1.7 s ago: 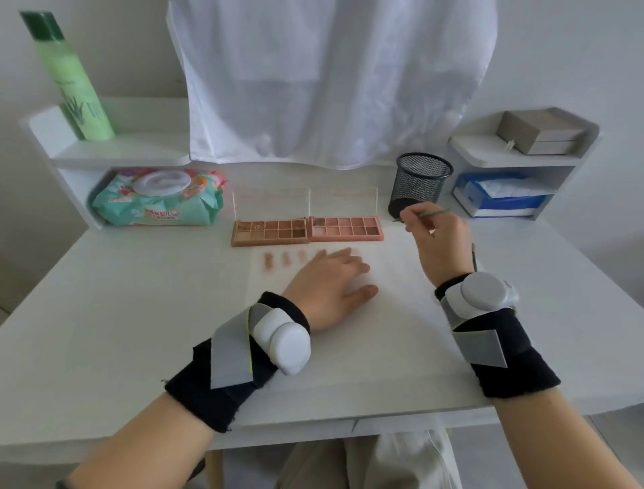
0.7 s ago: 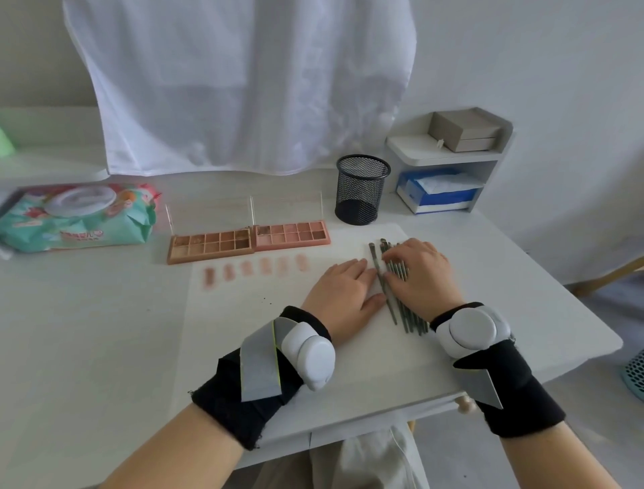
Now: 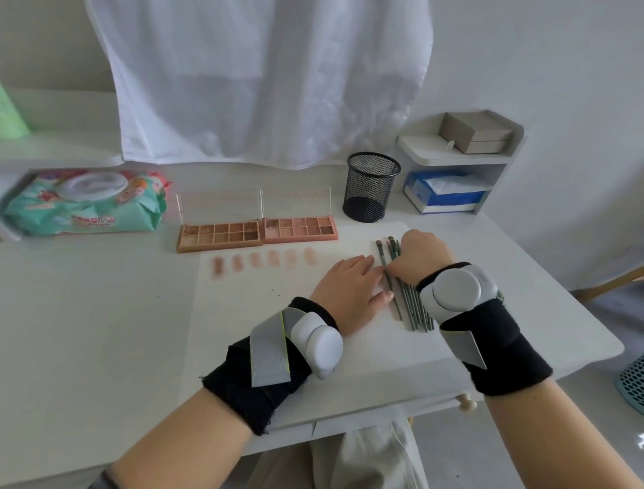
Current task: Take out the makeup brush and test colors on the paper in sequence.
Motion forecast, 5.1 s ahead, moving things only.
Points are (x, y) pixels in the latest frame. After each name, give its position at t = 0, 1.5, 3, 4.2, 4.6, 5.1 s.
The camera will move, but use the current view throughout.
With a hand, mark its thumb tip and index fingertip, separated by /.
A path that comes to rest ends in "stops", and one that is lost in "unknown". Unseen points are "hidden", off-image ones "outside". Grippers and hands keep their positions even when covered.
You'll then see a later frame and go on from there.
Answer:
green-handled makeup brush: hidden (355, 188) (343, 197) (358, 197) (357, 218) (357, 220)
left hand: (388, 287)/(381, 264) (302, 235)/(280, 175) (301, 236)/(283, 181) (309, 234)/(281, 181) stops
right hand: (391, 259)/(403, 258) (330, 190)/(329, 195) (328, 199)/(324, 203) (349, 194)/(343, 197) (337, 220)/(333, 229) (337, 217)/(336, 238)

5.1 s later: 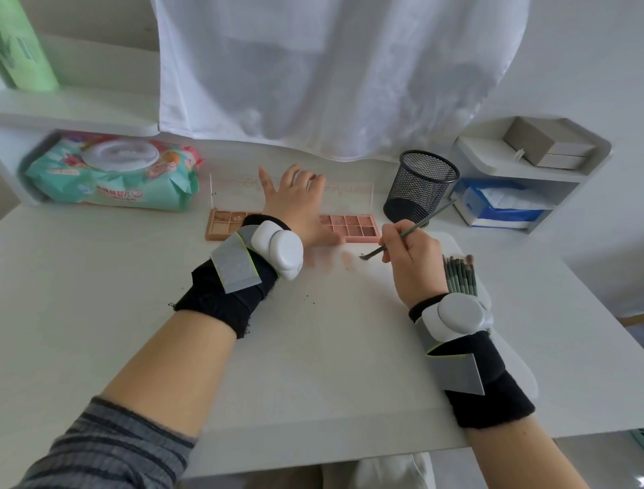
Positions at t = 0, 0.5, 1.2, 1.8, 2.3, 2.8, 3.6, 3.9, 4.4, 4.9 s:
green-handled makeup brush: (410, 230) (410, 232) (417, 228) (412, 232) (412, 233) (412, 233) (417, 277) (415, 272) (420, 269) (429, 264)
right hand: (388, 223)/(382, 246) (389, 225)/(383, 249) (387, 219)/(387, 237) (390, 221)/(385, 238) (391, 224)/(386, 244) (390, 225)/(384, 245) (392, 251)/(396, 272) (386, 246)/(391, 268) (394, 245)/(396, 269) (396, 237)/(396, 262)

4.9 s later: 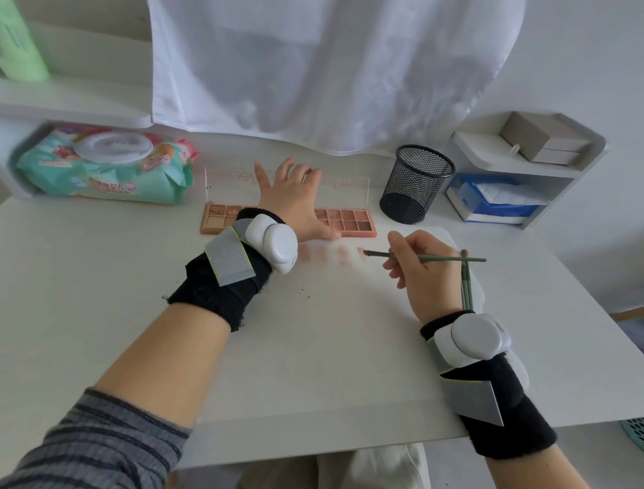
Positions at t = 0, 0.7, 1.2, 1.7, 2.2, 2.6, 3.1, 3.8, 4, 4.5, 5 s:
green-handled makeup brush: (425, 257) (412, 271) (398, 283) (401, 281) (410, 277) (399, 277) (405, 274) (420, 271) (412, 266) (422, 269) (429, 239)
right hand: (392, 230)/(391, 255) (381, 259)/(382, 267) (379, 271)/(380, 278) (382, 271)/(381, 274) (379, 266)/(380, 270) (375, 263)/(374, 266) (379, 263)/(376, 267) (388, 263)/(390, 271) (385, 255)/(384, 258) (391, 262)/(392, 271) (392, 229)/(387, 227)

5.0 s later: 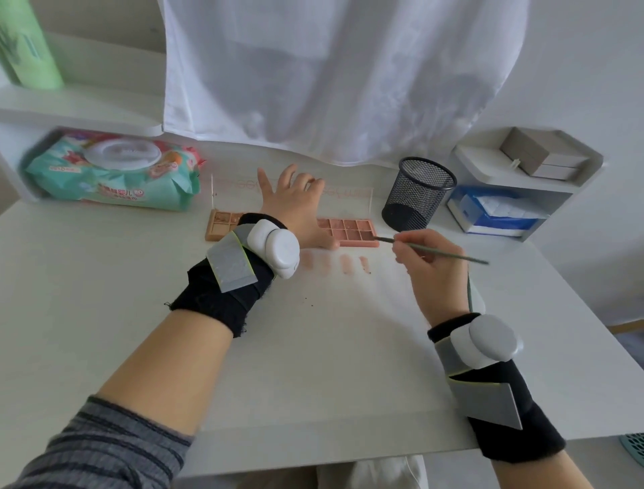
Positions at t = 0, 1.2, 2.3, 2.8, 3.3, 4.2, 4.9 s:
green-handled makeup brush: (432, 250) (381, 204) (408, 202) (432, 243) (428, 248) stops
right hand: (395, 239)/(391, 238) (358, 200)/(356, 207) (387, 194)/(381, 203) (407, 238)/(403, 244) (409, 245)/(401, 256) stops

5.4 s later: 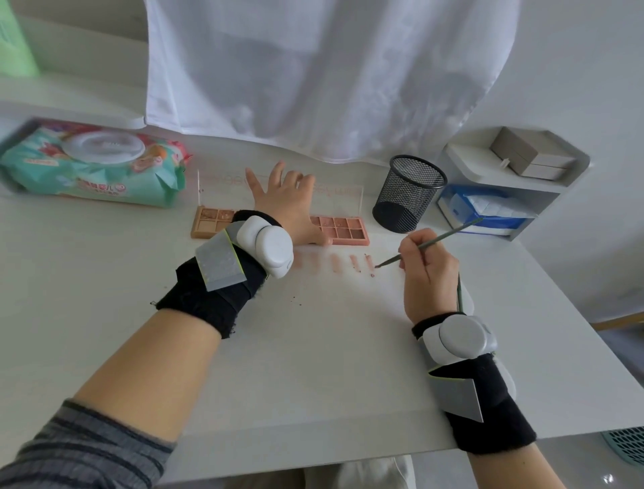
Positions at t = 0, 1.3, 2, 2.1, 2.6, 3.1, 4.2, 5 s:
green-handled makeup brush: (428, 243) (411, 243) (414, 243) (420, 241) (420, 241) (415, 243) (422, 243) (351, 201)
right hand: (407, 238)/(400, 251) (391, 238)/(385, 247) (397, 236)/(392, 249) (399, 234)/(392, 246) (399, 235)/(393, 248) (394, 237)/(388, 248) (398, 235)/(392, 249) (326, 200)/(326, 208)

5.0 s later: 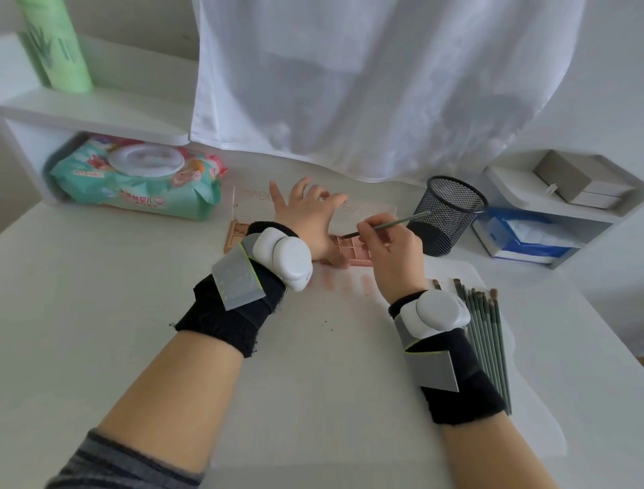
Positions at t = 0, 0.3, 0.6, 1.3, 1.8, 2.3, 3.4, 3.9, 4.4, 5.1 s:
green-handled makeup brush: (386, 225) (392, 223) (390, 224) (395, 221) (393, 223) (437, 234) (467, 277) (468, 278) (477, 277) (467, 278)
left hand: (351, 262)/(346, 196) (351, 261)/(346, 195) (352, 262)/(347, 195) (351, 262)/(347, 195) (350, 262)/(346, 195) (354, 259)/(348, 195) (371, 260)/(351, 195) stops
right hand: (360, 222)/(360, 231) (367, 218)/(366, 227) (364, 221)/(362, 229) (370, 217)/(368, 226) (368, 218)/(366, 228) (427, 221)/(415, 233) (445, 271)/(439, 281) (446, 273)/(442, 287) (455, 267)/(449, 286) (448, 269)/(444, 287)

